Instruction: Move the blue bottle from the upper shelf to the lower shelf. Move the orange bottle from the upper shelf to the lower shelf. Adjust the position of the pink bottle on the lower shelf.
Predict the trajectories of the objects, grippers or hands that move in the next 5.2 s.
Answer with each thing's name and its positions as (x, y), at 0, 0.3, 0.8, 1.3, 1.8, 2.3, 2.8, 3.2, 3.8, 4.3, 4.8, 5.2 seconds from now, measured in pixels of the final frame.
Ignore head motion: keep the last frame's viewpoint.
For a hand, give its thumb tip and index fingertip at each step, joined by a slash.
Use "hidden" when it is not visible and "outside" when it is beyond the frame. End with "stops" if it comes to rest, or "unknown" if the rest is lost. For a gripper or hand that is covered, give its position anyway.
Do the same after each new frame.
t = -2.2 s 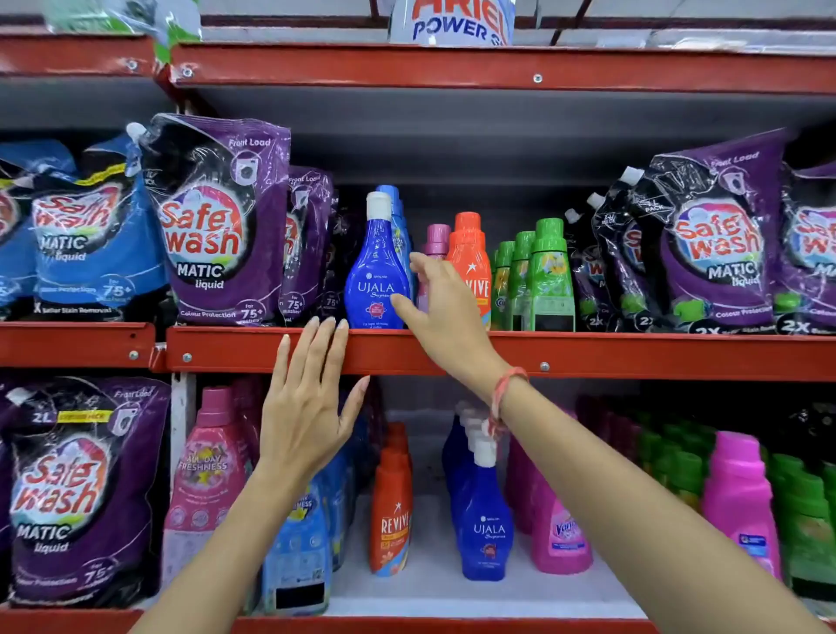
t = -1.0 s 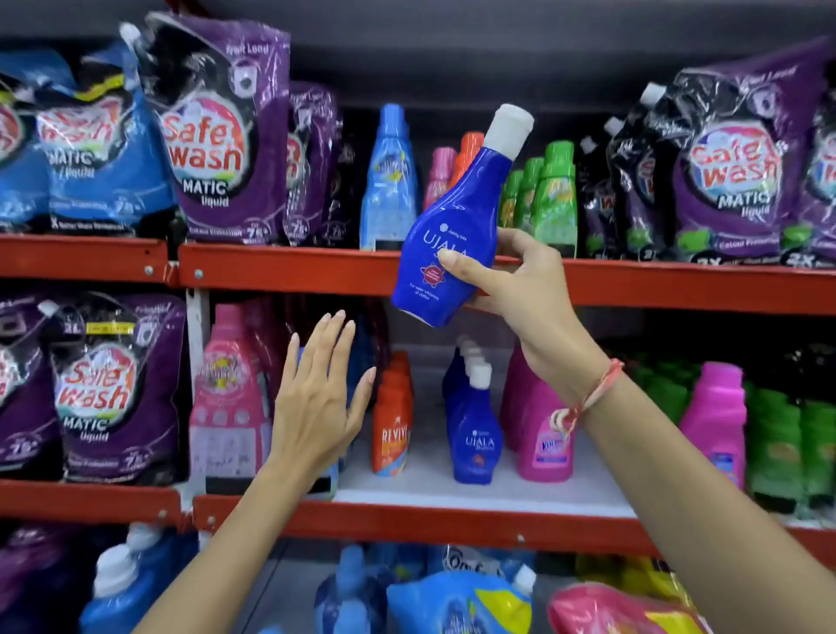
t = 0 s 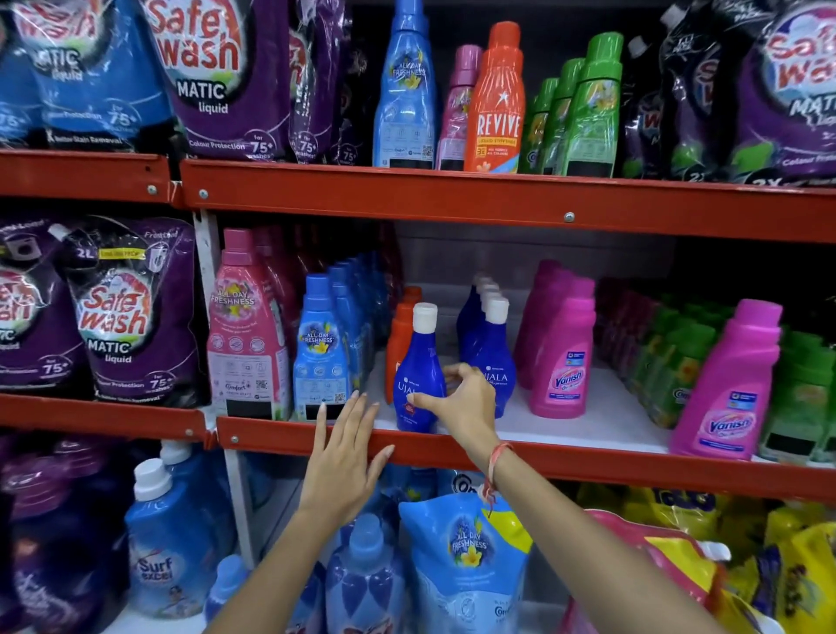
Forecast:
dark blue Ujala bottle with white cap: (419, 375) (417, 375) (479, 375) (496, 384) stops
orange Revive bottle: (498, 103) (498, 103) (498, 103) (498, 103) (498, 103) (497, 107) (530, 49) (486, 212) (412, 368) (413, 378) stops
left hand: (388, 446)/(370, 409) (388, 448)/(370, 408) (387, 445)/(367, 434) (384, 442)/(366, 439) (385, 438)/(369, 439) (384, 429)/(368, 424) (390, 437)/(367, 421) (392, 444)/(365, 432) (390, 445)/(360, 429) (392, 445)/(362, 430) stops
right hand: (409, 397)/(440, 375) (407, 396)/(437, 372) (469, 395)/(496, 371) (487, 403)/(515, 381) (514, 216)/(528, 202) (471, 135)/(498, 143) (496, 82)/(543, 59) (459, 249)/(495, 222) (391, 388)/(427, 366) (389, 398)/(429, 379) (531, 419)/(537, 408) (689, 418)/(769, 406)

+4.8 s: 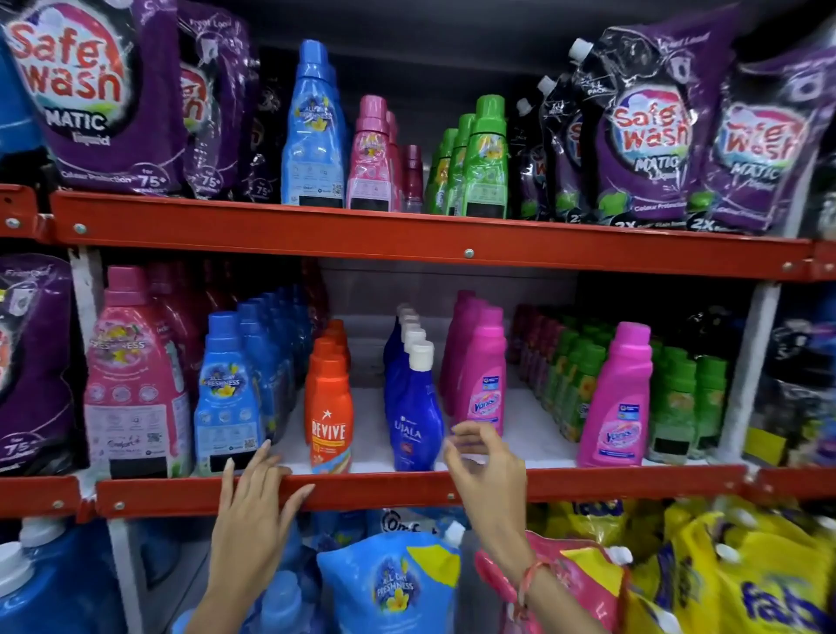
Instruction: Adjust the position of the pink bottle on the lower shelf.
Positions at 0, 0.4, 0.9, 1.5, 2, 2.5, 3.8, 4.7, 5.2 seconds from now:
pink Vanish bottle: (619, 397) (624, 396) (596, 395) (492, 393) (494, 392) stops
left hand: (308, 484)/(289, 482) (311, 484)/(284, 478) (312, 482)/(283, 481) (308, 481)/(283, 477) (300, 462)/(295, 453) (285, 408)/(328, 415) (384, 385)/(399, 402) (473, 402)/(471, 410) (471, 394)/(475, 421)
right hand: (448, 448)/(452, 436) (589, 432)/(649, 415) (565, 416)/(627, 406) (467, 412)/(515, 400) (453, 386)/(472, 365) (348, 407)/(336, 447) (434, 429)/(435, 419) (529, 408)/(505, 424) (535, 412)/(514, 448)

